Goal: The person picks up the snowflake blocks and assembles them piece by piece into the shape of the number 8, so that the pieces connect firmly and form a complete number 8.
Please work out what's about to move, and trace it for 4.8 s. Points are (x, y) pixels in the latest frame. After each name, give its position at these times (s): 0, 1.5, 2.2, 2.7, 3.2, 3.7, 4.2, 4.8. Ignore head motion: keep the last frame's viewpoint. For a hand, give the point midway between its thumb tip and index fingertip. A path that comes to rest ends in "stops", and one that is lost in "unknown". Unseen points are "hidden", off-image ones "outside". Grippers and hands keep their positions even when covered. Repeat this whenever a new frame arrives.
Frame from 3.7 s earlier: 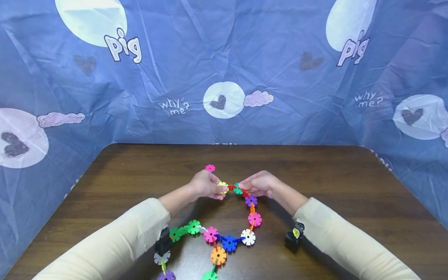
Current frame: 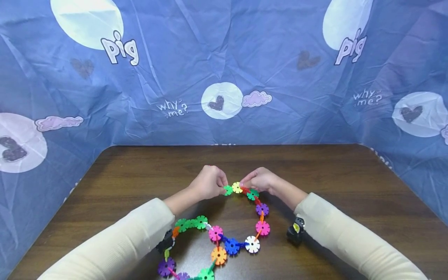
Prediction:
multicolored snowflake block assembly: (218, 236) (208, 232) (209, 231) (210, 230) (209, 231) (209, 230) (209, 231) (205, 230)
blue snowflake block: hidden hidden (209, 177) (212, 179) (215, 186) (222, 188) stops
left hand: (224, 188) (229, 186) (205, 178) (208, 180) (213, 184) (219, 185) stops

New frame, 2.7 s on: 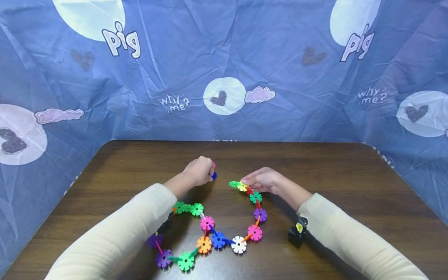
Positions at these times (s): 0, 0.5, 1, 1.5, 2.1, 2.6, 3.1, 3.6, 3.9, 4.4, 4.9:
multicolored snowflake block assembly: (210, 226) (210, 227) (210, 226) (210, 227) (205, 227) (198, 220) stops
blue snowflake block: (213, 176) (216, 183) (223, 184) (225, 184) stops
left hand: (209, 177) (214, 180) (220, 181) (222, 181) (223, 179) (222, 178) (222, 178) (209, 164) (210, 164) (209, 163) (209, 169)
right hand: (239, 180) (239, 181) (240, 181) (238, 181) (237, 181) (238, 183) (227, 178) stops

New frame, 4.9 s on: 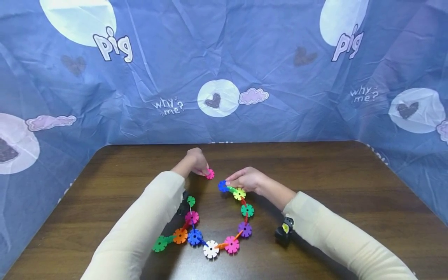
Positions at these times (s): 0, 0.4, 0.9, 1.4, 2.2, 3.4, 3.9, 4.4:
multicolored snowflake block assembly: (197, 222) (197, 222) (197, 221) (198, 221) (196, 220) (192, 212) stops
yellow snowflake block: (239, 194) (240, 194) (241, 194) (241, 193) (240, 194) (238, 196) (237, 195) (233, 200)
pink snowflake block: (210, 174) (211, 182) (214, 187) (216, 187) (217, 189) (218, 185) (215, 187) (209, 193)
left hand: (206, 171) (207, 180) (210, 185) (213, 185) (216, 185) (216, 182) (184, 197) (189, 204)

